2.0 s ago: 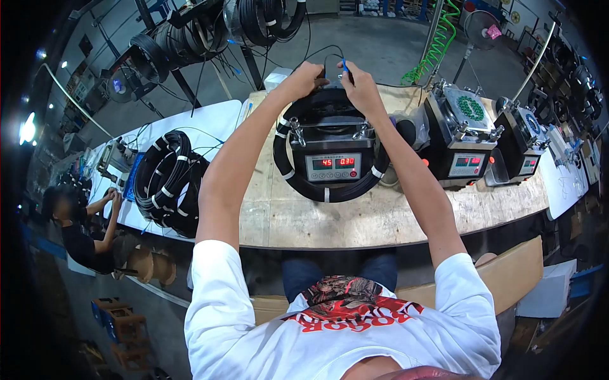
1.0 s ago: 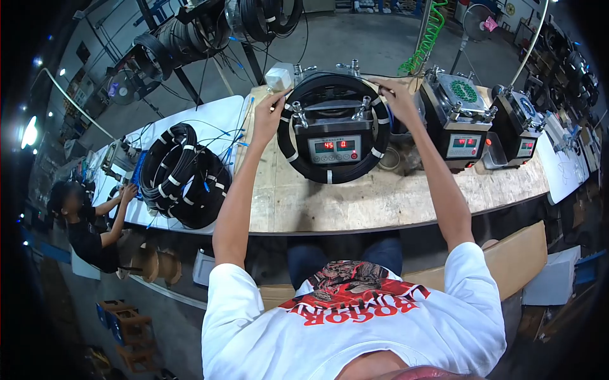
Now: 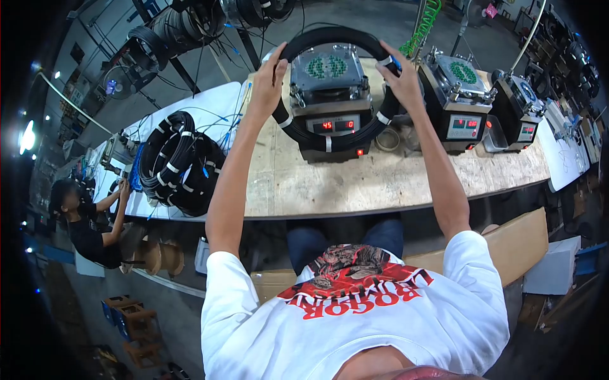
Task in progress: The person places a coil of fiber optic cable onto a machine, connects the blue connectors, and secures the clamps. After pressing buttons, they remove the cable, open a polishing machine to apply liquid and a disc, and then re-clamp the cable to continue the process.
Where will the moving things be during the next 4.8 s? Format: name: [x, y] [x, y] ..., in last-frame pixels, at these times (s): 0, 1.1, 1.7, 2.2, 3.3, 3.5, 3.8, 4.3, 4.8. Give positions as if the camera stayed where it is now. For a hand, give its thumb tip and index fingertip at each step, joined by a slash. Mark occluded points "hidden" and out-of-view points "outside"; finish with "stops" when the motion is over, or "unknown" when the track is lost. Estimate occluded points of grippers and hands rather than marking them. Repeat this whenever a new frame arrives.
black fiber optic cable coil with blue connectors: [334, 89] [336, 205] stops
square metal fixture plate with green slots: [326, 68] [326, 68] [326, 68] [319, 57] [291, 41] [292, 40] [300, 36] [303, 35] [304, 34]
metal spray gun on green hose: hidden hidden hidden hidden hidden hidden hidden [413, 53] [400, 51]
left hand: [286, 61]/[283, 45] [305, 184]/[299, 174] [281, 81]/[285, 86] [306, 67]/[302, 57] [286, 67]/[283, 70] [276, 57]/[264, 54] [292, 62]/[283, 47] stops
right hand: [379, 65]/[383, 42] [363, 174]/[369, 165] [367, 74]/[368, 77] [351, 47]/[352, 52] [340, 52]/[340, 45] [339, 54]/[339, 50] [349, 50]/[344, 49] [411, 42]/[420, 43] [400, 39]/[404, 43]

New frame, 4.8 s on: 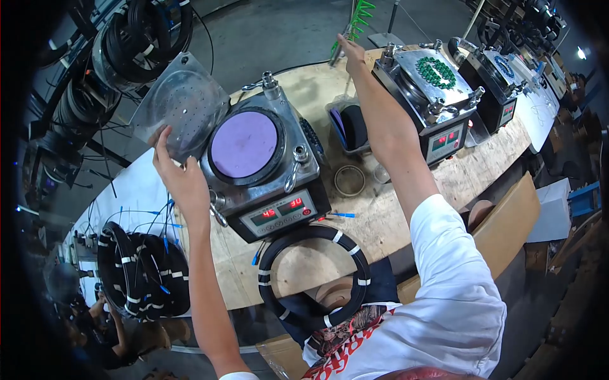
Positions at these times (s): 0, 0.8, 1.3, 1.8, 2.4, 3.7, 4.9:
square metal fixture plate with green slots: [180, 107] [174, 116] [169, 121] stops
metal spray gun on green hose: [338, 51] [366, 74] [244, 136] [265, 121] [212, 134] [323, 114] [255, 134]
purple polishing disc: [245, 144] [245, 144] [245, 144] [245, 144] [245, 144] [251, 141] [176, 146]
left hand: [187, 160]/[169, 127] [182, 166]/[163, 147] [180, 168]/[164, 155] [178, 167]/[164, 159] [178, 167]/[166, 157] [248, 173]/[240, 146] [162, 180]/[142, 158]
right hand: [335, 35]/[341, 39] [360, 45]/[358, 31] [242, 133]/[249, 98] [270, 102]/[283, 74] [213, 100]/[231, 78] [329, 87]/[345, 69] [255, 132]/[269, 114]

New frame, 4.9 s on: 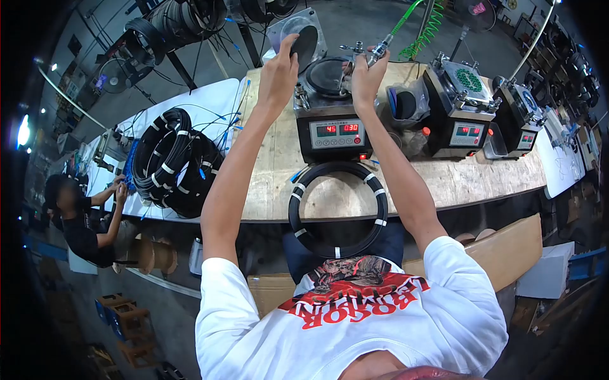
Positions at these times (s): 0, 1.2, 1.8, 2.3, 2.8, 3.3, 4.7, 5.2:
metal spray gun on green hose: [358, 57] [407, 71] [408, 74] [400, 65] [422, 46] [438, 47] hidden hidden
purple polishing disc: [304, 48] [335, 74] stops
clear bottle with orange cap: [417, 142] [417, 142] [417, 142] [417, 142] [417, 142] [417, 142] [366, 65] [318, 52]
left hand: [296, 54]/[294, 36] [335, 87]/[338, 69] [342, 87]/[341, 71] [299, 52]/[296, 42] [290, 58]/[278, 40] [296, 56]/[282, 37] [289, 62]/[276, 55] [291, 63]/[279, 48]
right hand: [359, 55]/[369, 50] [410, 57]/[419, 53] [415, 60]/[422, 54] [401, 56]/[406, 60] [425, 29]/[428, 23] [450, 26]/[449, 18] [376, 71]/[370, 55] [312, 57]/[313, 57]

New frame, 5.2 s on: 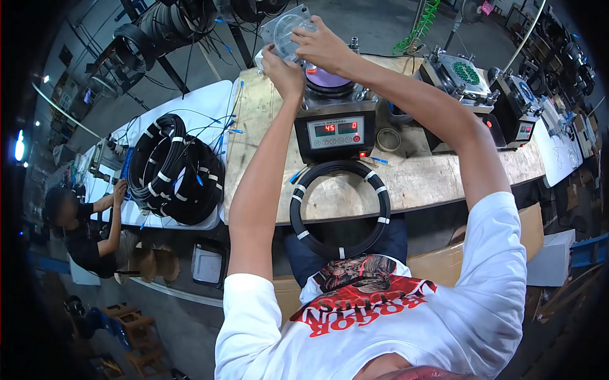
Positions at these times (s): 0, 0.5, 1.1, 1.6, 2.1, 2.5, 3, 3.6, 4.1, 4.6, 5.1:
square metal fixture plate with green slots: [289, 33] [290, 37] [291, 38] [288, 38] [331, 27] [326, 41] [327, 62] [328, 68] stops
clear bottle with orange cap: [313, 49] [334, 55] [408, 83] [419, 134] hidden hidden hidden hidden hidden hidden hidden
left hand: [286, 62]/[273, 47] [288, 61]/[273, 47] [286, 55]/[265, 52] [286, 59]/[281, 58] [298, 46]/[308, 30] [311, 72]/[296, 33] [299, 69]/[292, 59] [301, 75]/[285, 58] [321, 87]/[308, 49] [323, 51]/[313, 39] [280, 132]/[269, 120]
right hand: [308, 55]/[308, 55] [335, 64]/[332, 64] [399, 89]/[410, 74] [411, 136]/[426, 121] [357, 37]/[349, 36] [352, 35]/[352, 25] [353, 59]/[350, 53] [356, 65]/[353, 60] [344, 81]/[343, 53] [337, 47]/[338, 39] [383, 109]/[384, 111]

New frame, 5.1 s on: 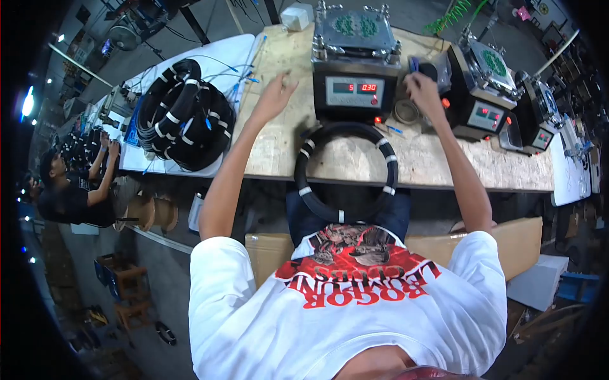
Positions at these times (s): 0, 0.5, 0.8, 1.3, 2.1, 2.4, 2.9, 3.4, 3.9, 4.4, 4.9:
black fiber optic cable coil with blue connectors: [346, 172] [349, 174] [373, 179] [499, 119] [502, 96] [502, 99] [503, 100] [520, 96] [506, 91] [497, 93] [498, 92]
left hand: [297, 83]/[287, 71] [314, 153]/[302, 145] [340, 154]/[329, 137] [479, 72]/[465, 64] [477, 70]/[464, 66] [478, 66]/[466, 62] [481, 62]/[472, 59] [506, 0]/outside [492, 22]/[489, 19] [483, 39]/[482, 36] [486, 42]/[484, 39]
right hand: [405, 77]/[407, 80] [382, 158]/[396, 151] [413, 171]/[426, 163] [532, 119]/[536, 116] [524, 85]/[520, 80] [518, 70]/[510, 64] [521, 74]/[513, 67] [528, 15]/[518, 6] [505, 36]/[504, 32] [499, 50]/[499, 49] [501, 51]/[500, 50]

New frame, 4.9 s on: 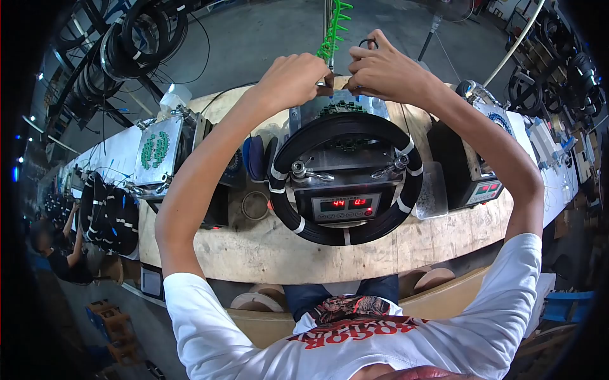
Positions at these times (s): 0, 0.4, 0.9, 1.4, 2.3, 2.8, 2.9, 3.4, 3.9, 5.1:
left hand: [323, 92]/[323, 84] [323, 95]/[325, 88] [321, 92]/[326, 86] [321, 92]/[326, 86] [314, 83]/[321, 77] [317, 75]/[317, 69] [314, 76]/[314, 71] [313, 77]/[313, 70] [312, 76]/[318, 72] [329, 99]/[329, 91]
right hand: [359, 94]/[359, 91] [368, 96]/[365, 87] [372, 95]/[362, 91] [369, 90]/[360, 88] [360, 90]/[353, 88] [358, 96]/[360, 93] [360, 97]/[363, 94] [354, 96]/[356, 93] [354, 101]/[343, 91] [388, 103]/[384, 80]

